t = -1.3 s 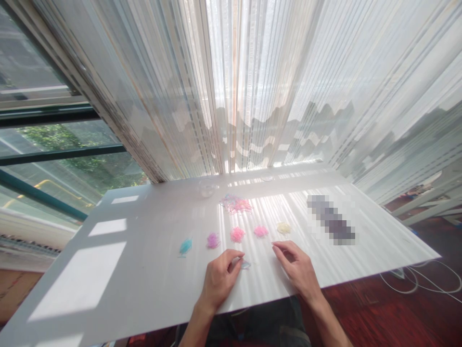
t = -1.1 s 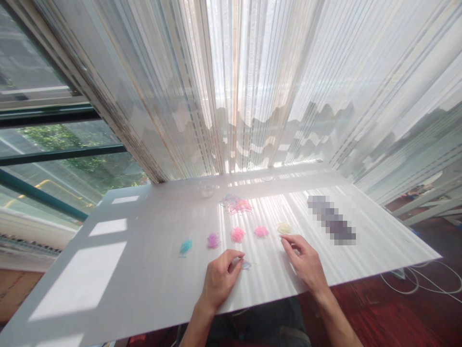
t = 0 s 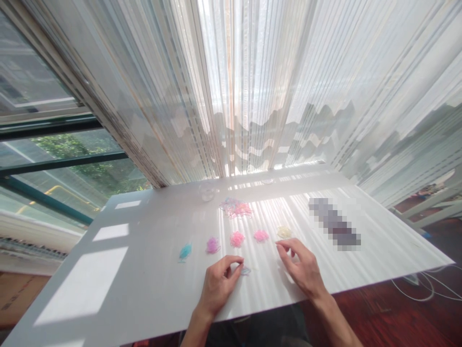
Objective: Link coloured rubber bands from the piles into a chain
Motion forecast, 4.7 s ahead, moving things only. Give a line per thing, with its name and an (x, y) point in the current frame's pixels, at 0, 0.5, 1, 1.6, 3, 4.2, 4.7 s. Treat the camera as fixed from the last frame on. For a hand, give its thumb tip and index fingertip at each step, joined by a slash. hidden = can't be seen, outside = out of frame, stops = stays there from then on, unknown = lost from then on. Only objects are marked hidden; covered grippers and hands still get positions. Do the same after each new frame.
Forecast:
left hand: (239, 265)/(242, 262) (240, 268)/(243, 265) (241, 268)/(242, 262) (241, 269)/(243, 270) (176, 264)/(178, 262) (176, 261)/(179, 261) (225, 275)/(229, 272)
right hand: (279, 246)/(275, 247) (251, 266)/(249, 266) (252, 265)/(250, 269) (251, 265)/(249, 269) (252, 263)/(251, 269) (251, 262)/(251, 269) (258, 258)/(254, 258)

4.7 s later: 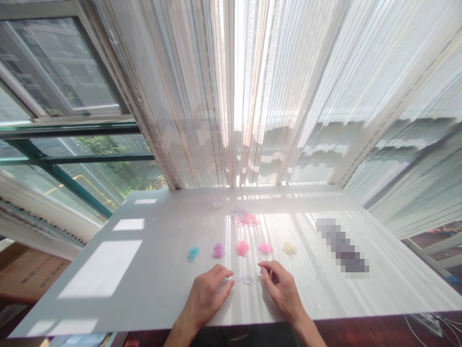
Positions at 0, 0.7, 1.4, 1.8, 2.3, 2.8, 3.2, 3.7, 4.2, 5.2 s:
left hand: (229, 280)/(233, 279) (243, 277)/(246, 279) stops
right hand: (262, 269)/(258, 269) (256, 279)/(253, 276) (257, 279)/(254, 283) (256, 279)/(254, 281) (256, 278)/(254, 283) (256, 281)/(250, 273) (256, 280)/(250, 281) (259, 281)/(252, 282) (258, 281)/(252, 283) (258, 277)/(254, 279)

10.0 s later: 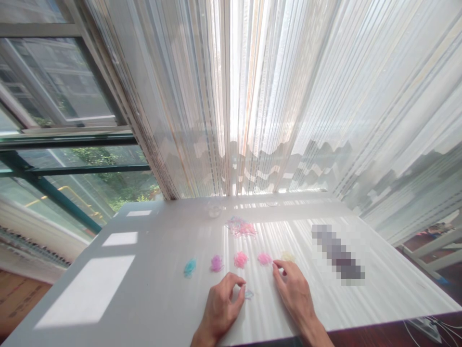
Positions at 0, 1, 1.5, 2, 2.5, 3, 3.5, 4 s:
left hand: (241, 287)/(244, 287) (241, 286)/(245, 287) (242, 284)/(246, 282) (238, 278)/(241, 277) (222, 274)/(224, 275) (208, 264)/(209, 264) (241, 299)/(245, 292) (244, 291)/(248, 293)
right hand: (274, 266)/(272, 265) (272, 259)/(269, 261) (270, 262)/(267, 261) (254, 271)/(248, 274) (249, 274)/(242, 272) (264, 289)/(258, 290) (261, 297)/(256, 295) (262, 293)/(258, 294)

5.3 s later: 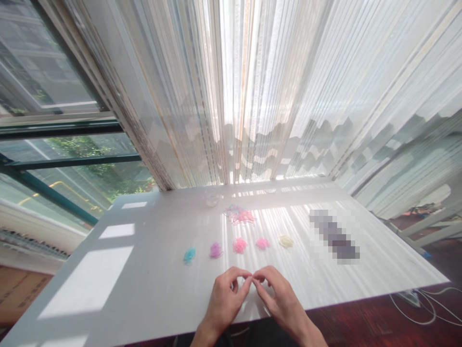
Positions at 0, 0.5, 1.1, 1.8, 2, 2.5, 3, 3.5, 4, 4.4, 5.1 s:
left hand: (250, 277)/(252, 280) (248, 281)/(251, 285) (252, 280)/(252, 285) (252, 279)/(252, 283) (251, 279)/(251, 282) (239, 276)/(241, 277) (231, 274)/(234, 275) (236, 279)/(238, 275) (239, 278)/(242, 281) (237, 277)/(240, 280) (238, 281)/(241, 279)
right hand: (256, 279)/(253, 282) (258, 278)/(256, 284) (259, 278)/(259, 284) (256, 281)/(254, 287) (257, 281)/(256, 286) (282, 259)/(280, 262) (293, 247)/(292, 249) (293, 253)/(289, 254) (253, 279)/(250, 279) (254, 280)/(250, 280) (251, 280)/(247, 283)

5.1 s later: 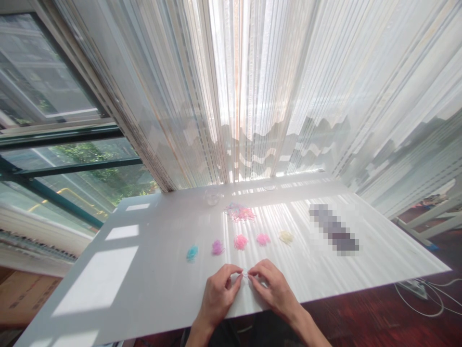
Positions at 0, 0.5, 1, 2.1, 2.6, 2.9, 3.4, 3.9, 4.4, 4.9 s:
left hand: (239, 276)/(242, 274) (238, 276)/(242, 275) (239, 277)/(242, 277) (238, 273)/(241, 273) (237, 266)/(237, 264) (227, 259)/(228, 261) (212, 248)/(213, 249) (229, 272)/(233, 268) (240, 274)/(244, 278) (244, 275)/(248, 277)
right hand: (252, 275)/(249, 278) (251, 277)/(248, 277) (252, 276)/(250, 278) (269, 241)/(269, 245) (247, 262)/(246, 265) (247, 265)/(244, 262) (259, 266)/(255, 270) (258, 271)/(252, 271) (256, 273)/(253, 277) (258, 274)/(253, 276)

